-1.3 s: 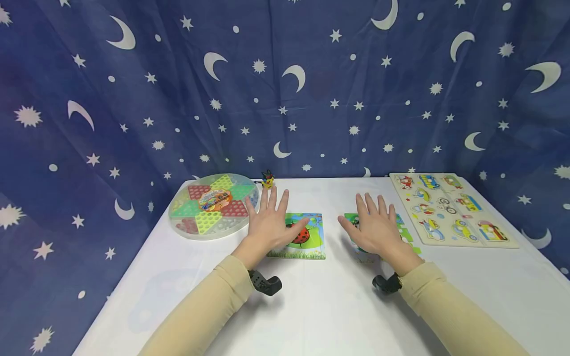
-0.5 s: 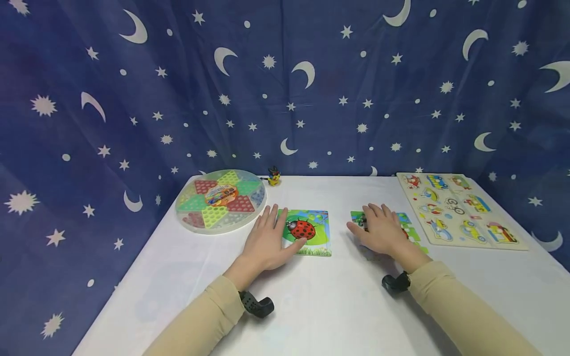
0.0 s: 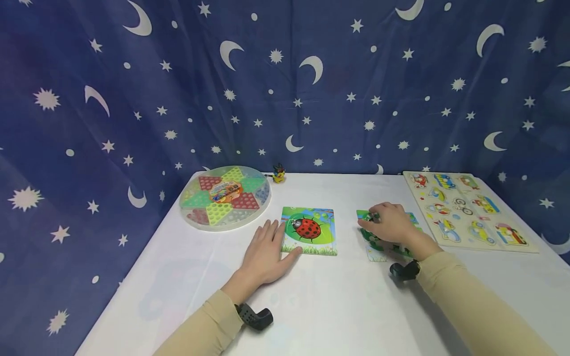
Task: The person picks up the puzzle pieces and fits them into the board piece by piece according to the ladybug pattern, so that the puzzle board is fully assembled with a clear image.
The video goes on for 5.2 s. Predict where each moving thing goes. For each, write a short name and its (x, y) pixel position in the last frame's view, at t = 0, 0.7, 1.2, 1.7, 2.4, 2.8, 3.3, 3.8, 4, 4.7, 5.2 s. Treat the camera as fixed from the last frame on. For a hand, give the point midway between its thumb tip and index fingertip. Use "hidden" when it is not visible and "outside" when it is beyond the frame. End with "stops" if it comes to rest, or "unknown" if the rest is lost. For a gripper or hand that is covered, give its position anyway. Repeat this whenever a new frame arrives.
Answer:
green corner puzzle piece: (363, 216) (363, 215) (362, 213) (360, 212) (358, 212) (349, 213) (336, 216) (330, 216) (329, 216) (323, 216) (318, 214)
right hand: (364, 216) (365, 216) (364, 215) (363, 212) (361, 209) (353, 208) (339, 211) (334, 212) (332, 213) (327, 214) (321, 214)

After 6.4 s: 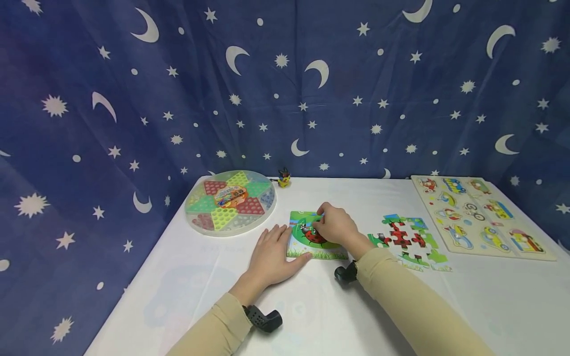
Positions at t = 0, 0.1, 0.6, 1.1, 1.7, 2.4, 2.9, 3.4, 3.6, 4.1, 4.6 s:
green corner puzzle piece: (313, 220) (312, 219) (306, 218) (302, 217) stops
right hand: (315, 219) (314, 218) (311, 217) (307, 216) (305, 219) (306, 219) (307, 216) (308, 213) (310, 210) (328, 217) (350, 217)

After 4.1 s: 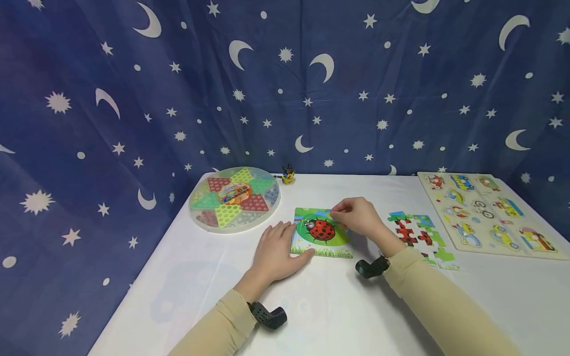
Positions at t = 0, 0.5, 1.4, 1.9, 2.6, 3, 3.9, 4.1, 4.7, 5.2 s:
blue and green edge puzzle piece: (397, 216) (397, 216) (397, 216) (397, 216) (397, 216) (397, 216) (396, 214) (394, 214) (389, 217) (377, 213)
right hand: (332, 215) (355, 214) (380, 215) (395, 214) (406, 212) (401, 214) (398, 216) (395, 215) (391, 212) (380, 209)

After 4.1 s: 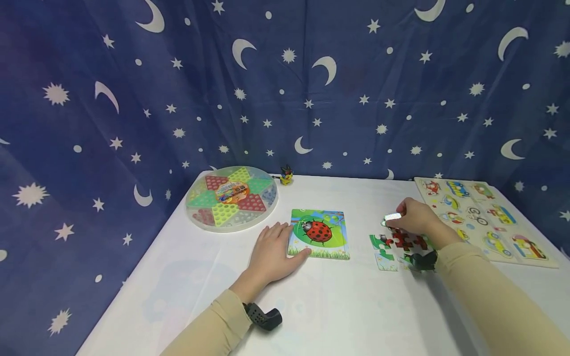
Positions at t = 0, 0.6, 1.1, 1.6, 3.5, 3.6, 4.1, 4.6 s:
blue and green edge puzzle piece: (392, 218) (387, 220) (375, 216) (363, 219) (336, 221) (335, 221) (332, 220) (328, 218)
right hand: (392, 219) (388, 216) (377, 212) (366, 215) (340, 220) (338, 221) (334, 222) (330, 221)

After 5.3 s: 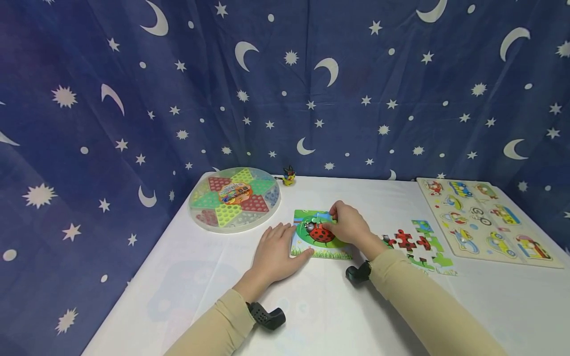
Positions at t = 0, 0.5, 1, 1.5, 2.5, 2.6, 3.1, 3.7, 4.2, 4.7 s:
right hand: (327, 220) (325, 219) (323, 218) (324, 218) (320, 218) (319, 218) (320, 218) (326, 215) (337, 215) (348, 216)

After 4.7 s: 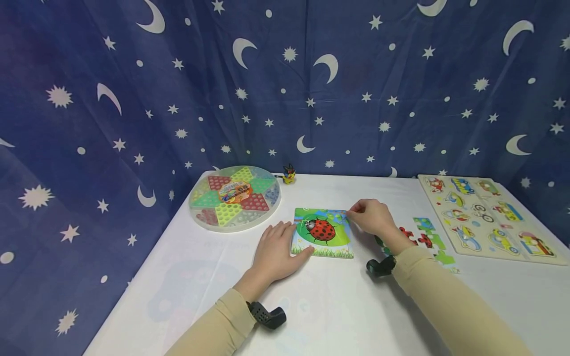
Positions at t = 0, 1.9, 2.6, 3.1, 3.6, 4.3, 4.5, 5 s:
blue leafy corner puzzle piece: (424, 223) (424, 223) (424, 223) (424, 223) (421, 221) (417, 221) (416, 219) (412, 216)
right hand: (349, 214) (394, 215) (407, 214) (417, 221) (423, 227) (421, 225) (421, 225) (417, 217)

